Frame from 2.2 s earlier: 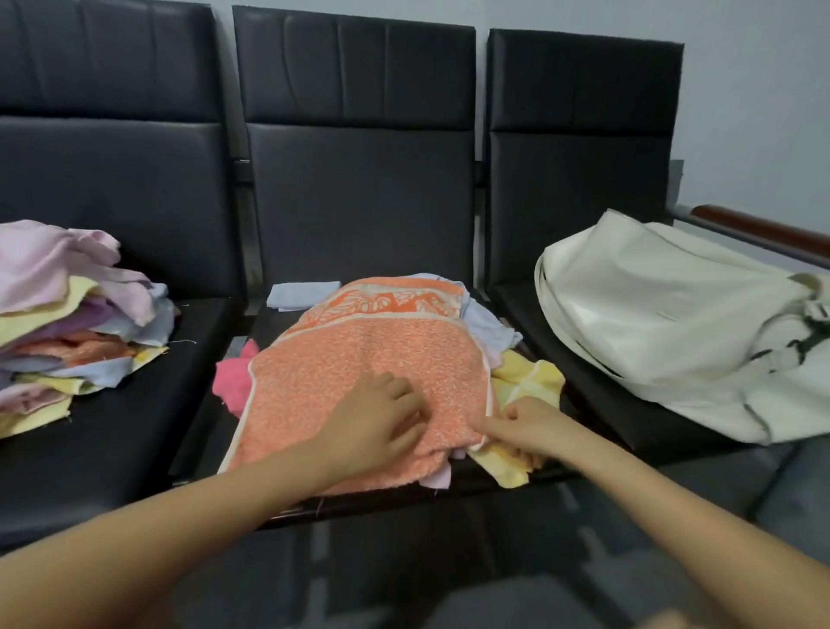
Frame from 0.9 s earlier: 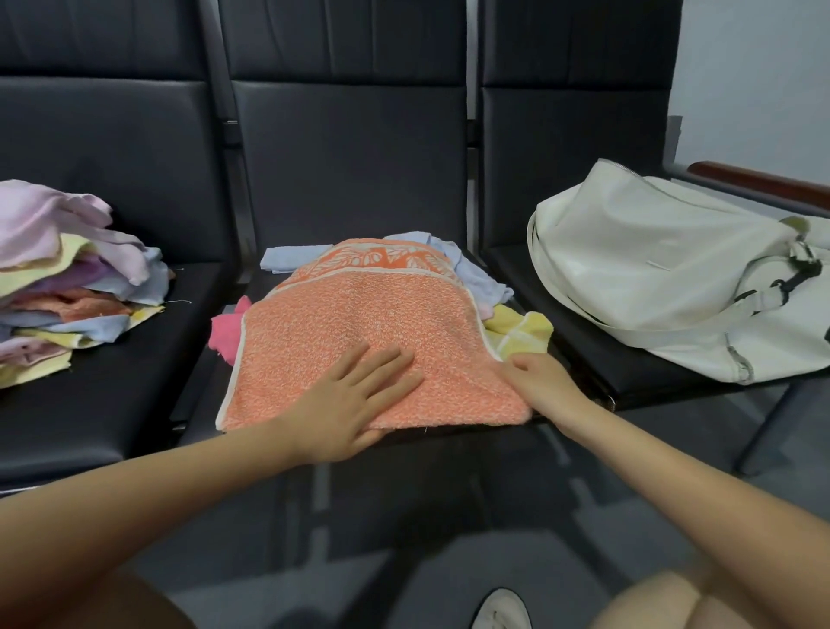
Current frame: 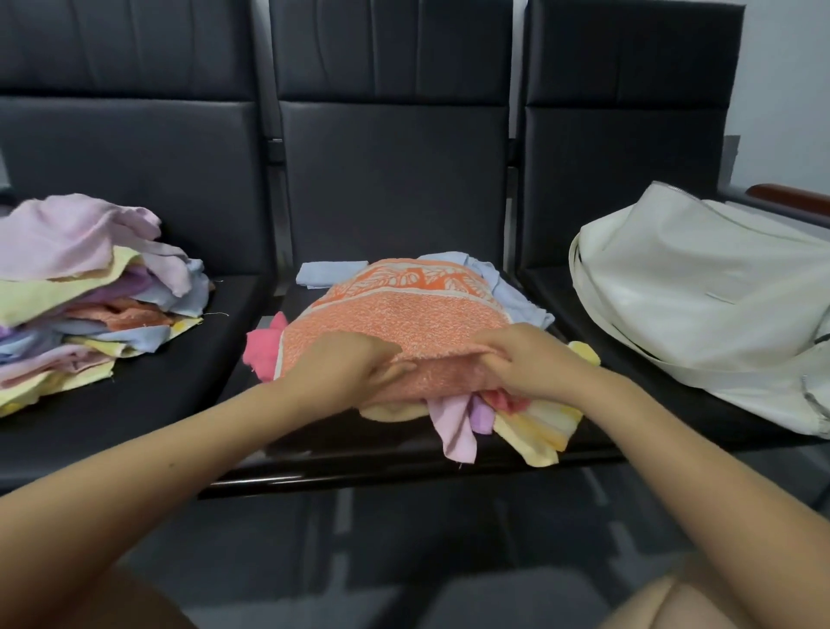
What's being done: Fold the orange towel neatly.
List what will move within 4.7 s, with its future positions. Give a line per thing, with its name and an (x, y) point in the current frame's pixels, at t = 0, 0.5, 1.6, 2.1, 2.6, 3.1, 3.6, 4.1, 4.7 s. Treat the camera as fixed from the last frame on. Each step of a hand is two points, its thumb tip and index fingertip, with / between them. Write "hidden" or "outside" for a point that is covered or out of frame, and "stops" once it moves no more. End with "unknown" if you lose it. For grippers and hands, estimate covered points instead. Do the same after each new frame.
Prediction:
orange towel: (405, 329) (407, 327) (398, 329) (401, 335) (411, 328) (385, 329) (381, 334) (375, 331) (307, 321)
left hand: (413, 362)/(370, 373) (330, 314)/(312, 337) (303, 277)/(297, 294) (329, 301)/(325, 313) (385, 268)/(384, 245) (375, 251)/(402, 276) (380, 280)/(369, 251) (374, 294)/(373, 275) (293, 252)/(333, 282)
right hand: (480, 352)/(468, 367) (509, 282)/(500, 283) (486, 256)/(479, 269) (468, 278)/(482, 305) (479, 293)/(494, 308) (412, 280)/(396, 286) (401, 302)/(407, 269) (400, 294)/(409, 300) (316, 283)/(316, 261)

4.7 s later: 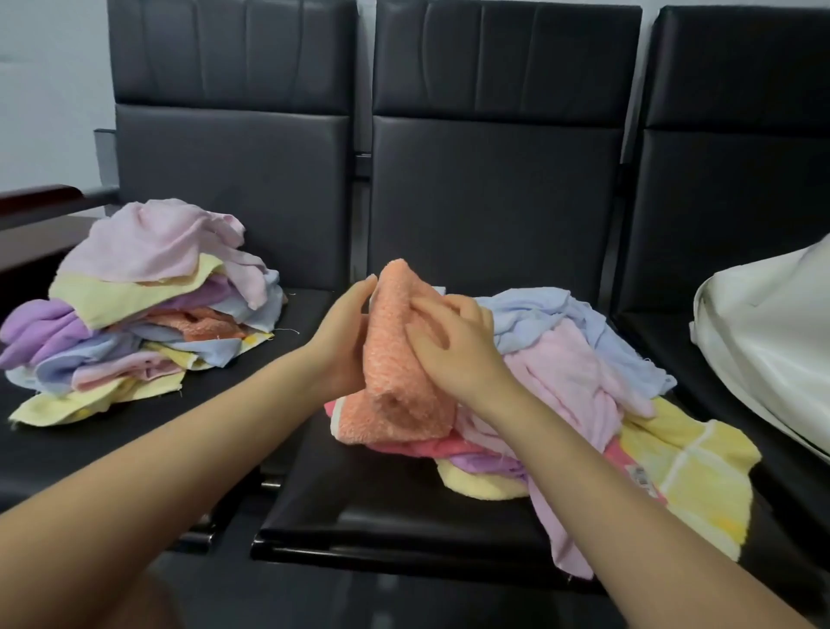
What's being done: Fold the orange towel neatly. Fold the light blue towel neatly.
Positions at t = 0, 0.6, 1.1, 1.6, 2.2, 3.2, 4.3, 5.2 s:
orange towel: (394, 363) (374, 380) (388, 322) (468, 297) (445, 243) (422, 282) stops
light blue towel: (555, 315) (555, 315) (555, 315) (555, 315) (555, 315) (468, 330) (606, 474) (574, 432)
left hand: (386, 281)/(428, 320) (356, 340)/(359, 368) (362, 268)/(376, 304) (438, 258)/(442, 279) (408, 238)/(375, 218) (416, 303)/(417, 331) (497, 345)/(498, 368) (504, 293)/(517, 309)
right hand: (408, 319)/(408, 292) (378, 345)/(413, 325) (384, 321)/(389, 315) (491, 261)/(485, 272) (471, 254)/(484, 250) (476, 329)/(482, 322) (629, 400)/(654, 424) (612, 317)/(615, 332)

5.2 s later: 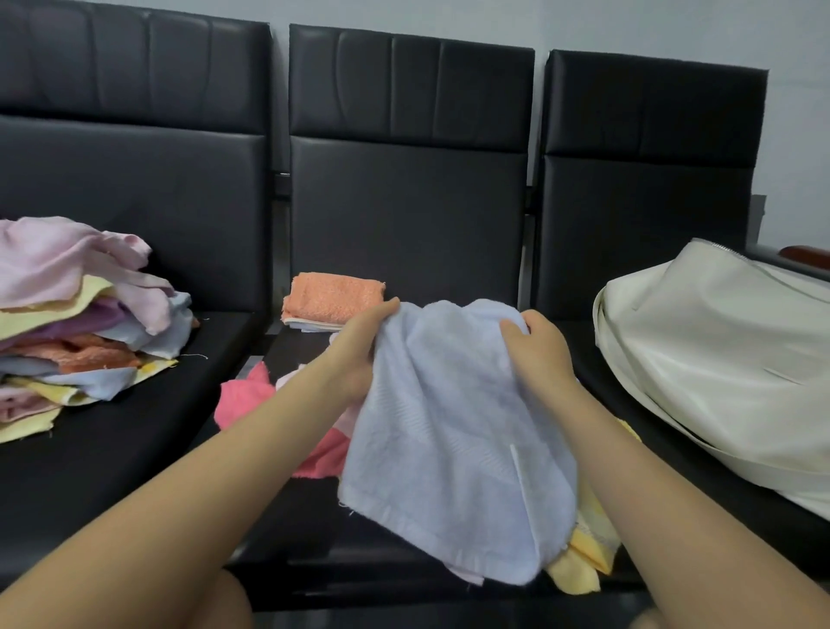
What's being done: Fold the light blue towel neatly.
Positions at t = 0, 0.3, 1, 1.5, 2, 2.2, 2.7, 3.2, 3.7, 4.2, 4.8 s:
light blue towel: (456, 434) (427, 414) (413, 450) (431, 440) (428, 433) (412, 423) (389, 440) (410, 439) (403, 408) (397, 435) (404, 424)
left hand: (407, 305)/(422, 320) (339, 281)/(347, 291) (338, 387)/(312, 429) (394, 312)/(378, 334) (427, 311)/(406, 320) (374, 285)/(392, 287) (281, 338)/(292, 333) (367, 325)/(348, 350) (296, 269)/(307, 279) (301, 357)/(306, 382) (349, 314)/(348, 327)
right hand: (512, 324)/(515, 338) (527, 319)/(518, 333) (507, 404)/(514, 420) (493, 331)/(501, 342) (475, 316)/(472, 320) (489, 297)/(480, 311) (524, 370)/(518, 373) (493, 338)/(498, 359) (529, 287)/(518, 298) (506, 359)/(522, 385) (472, 319)/(473, 333)

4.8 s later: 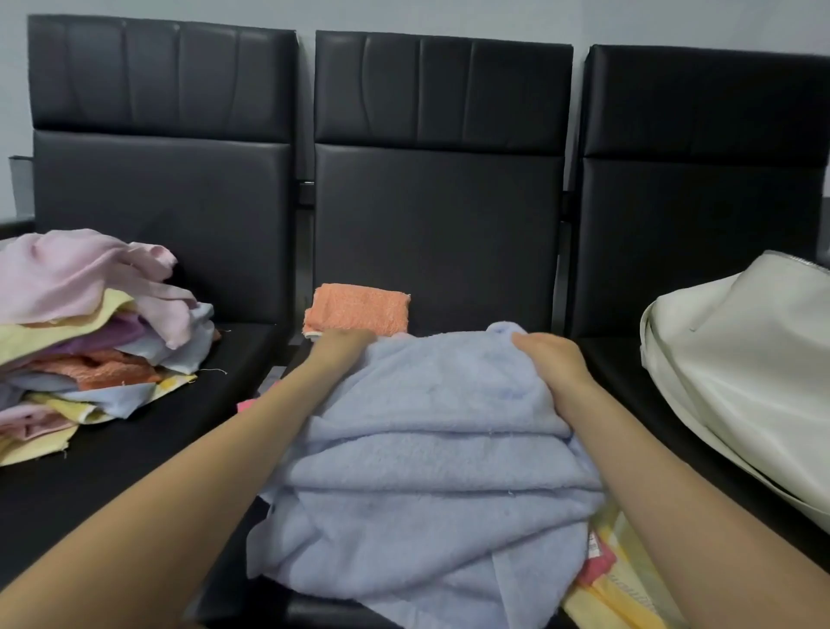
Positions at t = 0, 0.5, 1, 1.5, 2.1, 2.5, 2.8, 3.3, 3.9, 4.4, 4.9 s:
light blue towel: (431, 467) (432, 481) (434, 463) (427, 467) (427, 467) (421, 456) (396, 445) (410, 426) (438, 399) (432, 420) (437, 428)
left hand: (372, 330)/(370, 345) (356, 355)/(359, 353) (332, 319)/(324, 307) (344, 325)/(335, 320) (371, 589)/(374, 576) (385, 609)/(382, 563) (419, 409)/(377, 448) (326, 368)/(316, 390) (313, 318)/(324, 331) (337, 366)/(347, 377) (309, 340)/(316, 351)
right hand: (505, 339)/(506, 354) (512, 369)/(528, 391) (549, 326)/(538, 326) (556, 335)/(551, 340) outside/(436, 628) (439, 570)/(446, 581) (459, 374)/(450, 396) (483, 380)/(491, 395) (585, 313)/(564, 313) (534, 381)/(543, 389) (560, 372)/(553, 380)

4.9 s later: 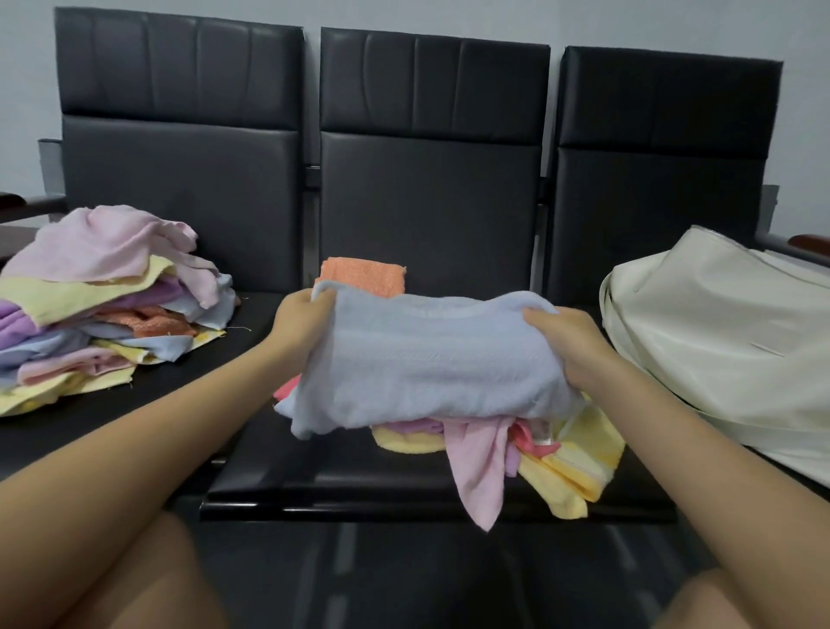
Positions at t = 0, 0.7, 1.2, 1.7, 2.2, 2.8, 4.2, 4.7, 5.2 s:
light blue towel: (431, 361) (438, 392) (433, 395) (429, 392) (432, 396) (437, 364) (424, 384) (427, 406) (410, 395)
left hand: (330, 292)/(335, 300) (318, 309)/(330, 326) (352, 318)/(355, 337) (353, 319)/(352, 334) (356, 335)/(327, 354) (317, 274)/(329, 275) (328, 266)/(341, 265) (355, 302)/(341, 299) (372, 376)/(362, 388)
right hand: (524, 313)/(518, 319) (537, 334)/(524, 335) (504, 324)/(506, 330) (492, 305)/(495, 316) (491, 323)/(497, 335) (554, 259)/(555, 265) (519, 268)/(515, 276) (491, 301)/(508, 302) (418, 384)/(423, 389)

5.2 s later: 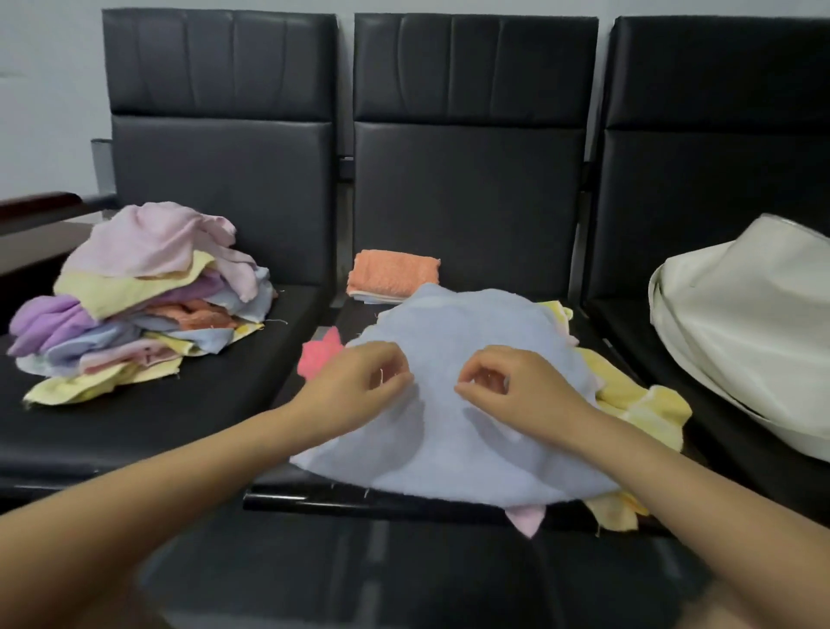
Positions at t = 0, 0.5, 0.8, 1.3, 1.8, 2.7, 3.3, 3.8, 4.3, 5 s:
light blue towel: (447, 396) (454, 396) (457, 374) (460, 360) (468, 351) (464, 396) (463, 352) (462, 362) (469, 355) (470, 351)
left hand: (409, 375)/(399, 387) (422, 494)/(412, 467) (425, 443)/(412, 437) (419, 363)/(387, 356) (366, 308)/(380, 325) (365, 359)/(349, 384) (362, 287)/(358, 303) (359, 314)/(373, 323) (492, 323)/(493, 303) (464, 315)/(476, 305)
right hand: (456, 384)/(461, 390) (450, 502)/(454, 478) (437, 479)/(449, 458) (504, 369)/(523, 384) (578, 338)/(575, 355) (569, 371)/(575, 378) (570, 274)/(564, 276) (547, 318)/(556, 336) (561, 343)/(571, 362) (568, 292)/(558, 288)

